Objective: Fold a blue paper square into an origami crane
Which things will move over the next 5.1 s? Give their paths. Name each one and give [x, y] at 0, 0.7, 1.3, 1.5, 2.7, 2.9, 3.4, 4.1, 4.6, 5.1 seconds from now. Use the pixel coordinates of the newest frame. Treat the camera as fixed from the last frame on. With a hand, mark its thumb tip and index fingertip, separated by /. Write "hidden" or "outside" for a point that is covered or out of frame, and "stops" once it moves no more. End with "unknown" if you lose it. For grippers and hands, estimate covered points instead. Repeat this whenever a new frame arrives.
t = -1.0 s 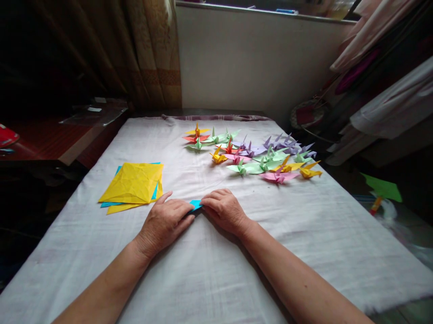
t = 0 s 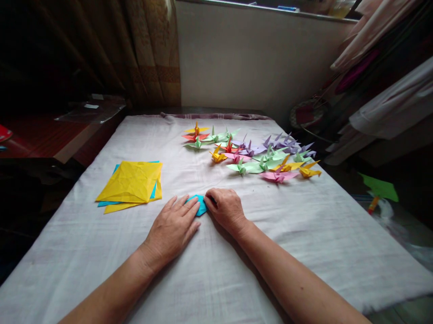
left hand: [198, 220]/[201, 205] [190, 218]/[199, 208] [188, 219]/[198, 208] [185, 223]/[193, 211] [193, 209]/[193, 210] [192, 208]/[192, 210] [194, 206]/[192, 212] [194, 207]/[191, 210] [190, 209]/[190, 210] [196, 214]/[199, 210]
right hand: [205, 197]/[207, 200] [207, 206]/[203, 206] [202, 231]/[201, 204] [209, 227]/[209, 203] [204, 206]/[203, 208] [205, 205]/[204, 208] [203, 205]/[204, 207] [199, 205]/[204, 205] [209, 204]/[211, 206] [208, 203]/[205, 202]

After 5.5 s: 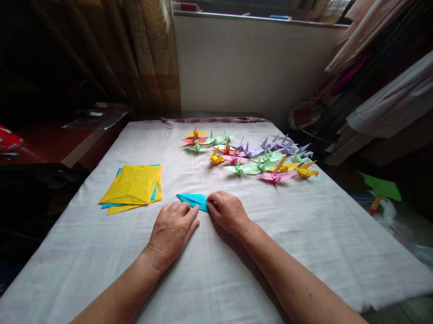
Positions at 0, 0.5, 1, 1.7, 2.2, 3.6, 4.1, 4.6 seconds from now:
left hand: [196, 220]/[199, 209] [205, 225]/[199, 203] [188, 216]/[199, 205] [195, 212]/[196, 212] [196, 210]/[196, 210] [195, 212]/[199, 210] [196, 212]/[197, 208] [195, 208]/[196, 207]
right hand: [209, 203]/[207, 204] [209, 207]/[205, 208] [205, 211]/[201, 206] [205, 212]/[202, 207] [204, 204]/[204, 206] [207, 201]/[205, 201] [201, 207]/[198, 205] [206, 203]/[204, 202]

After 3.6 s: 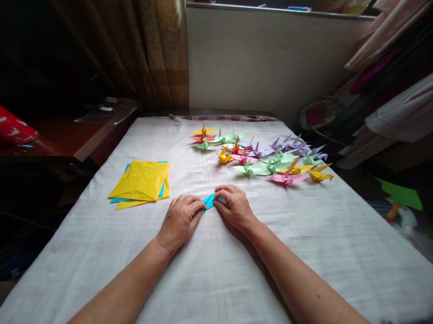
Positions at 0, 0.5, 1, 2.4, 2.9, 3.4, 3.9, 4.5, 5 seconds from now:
left hand: [202, 210]/[207, 209] [204, 211]/[205, 207] [202, 207]/[204, 206] [200, 206]/[202, 202] [201, 208]/[201, 205] [203, 207]/[203, 208] [206, 199]/[200, 201] [209, 203]/[207, 201] [209, 202]/[207, 203]
right hand: [215, 200]/[213, 200] [208, 206]/[205, 203] [214, 202]/[211, 201] [214, 199]/[211, 198] [216, 199]/[214, 201] [218, 198]/[214, 198] [207, 200]/[209, 183] [208, 202]/[212, 203] [207, 203]/[212, 204]

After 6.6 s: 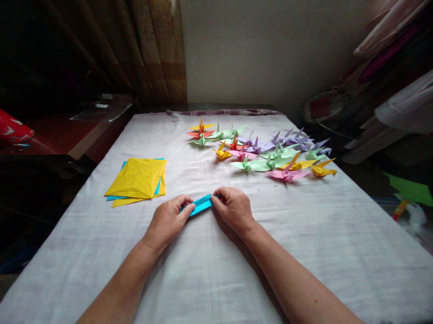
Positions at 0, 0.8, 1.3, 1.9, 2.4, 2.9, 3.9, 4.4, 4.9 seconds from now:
left hand: [194, 205]/[194, 206] [188, 204]/[186, 204] [199, 214]/[203, 198] [179, 235]/[185, 214] [184, 212]/[182, 210] [183, 213]/[179, 214] [168, 216]/[175, 205] [200, 225]/[199, 201] [183, 233]/[183, 209]
right hand: [215, 196]/[215, 198] [207, 218]/[201, 203] [207, 222]/[204, 202] stops

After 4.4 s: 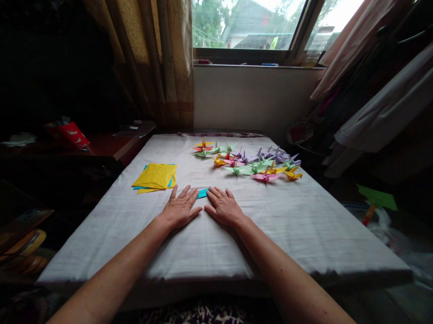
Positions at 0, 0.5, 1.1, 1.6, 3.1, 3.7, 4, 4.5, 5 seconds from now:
left hand: [200, 208]/[200, 193] [188, 213]/[188, 198] [198, 210]/[200, 196] [197, 208]/[199, 197] [198, 185]/[201, 185] [205, 201]/[212, 195] [200, 192]/[206, 185] [203, 198]/[206, 198] [198, 199]/[203, 199]
right hand: [205, 207]/[205, 192] [205, 206]/[205, 192] [205, 200]/[204, 189] [205, 200]/[205, 190] [213, 221]/[207, 204] [213, 221]/[207, 203] [213, 220]/[207, 203] [213, 211]/[205, 203] [209, 202]/[202, 197]

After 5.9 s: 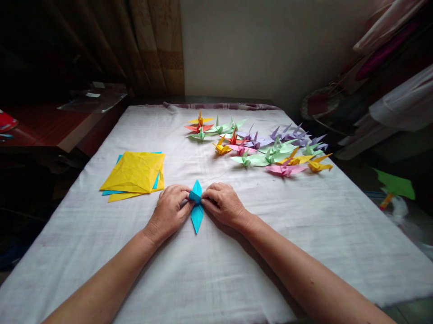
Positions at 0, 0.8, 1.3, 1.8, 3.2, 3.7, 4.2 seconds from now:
left hand: [193, 200]/[194, 202] [195, 198]/[192, 203] [195, 199]/[191, 200] [196, 199]/[195, 198] [186, 201]/[198, 191] [187, 202]/[197, 190] [188, 212]/[196, 195]
right hand: [200, 201]/[200, 201] [200, 196]/[205, 202] [200, 196]/[204, 198] [200, 196]/[202, 196] [203, 214]/[194, 197] [196, 215]/[193, 195] [196, 207]/[194, 195]

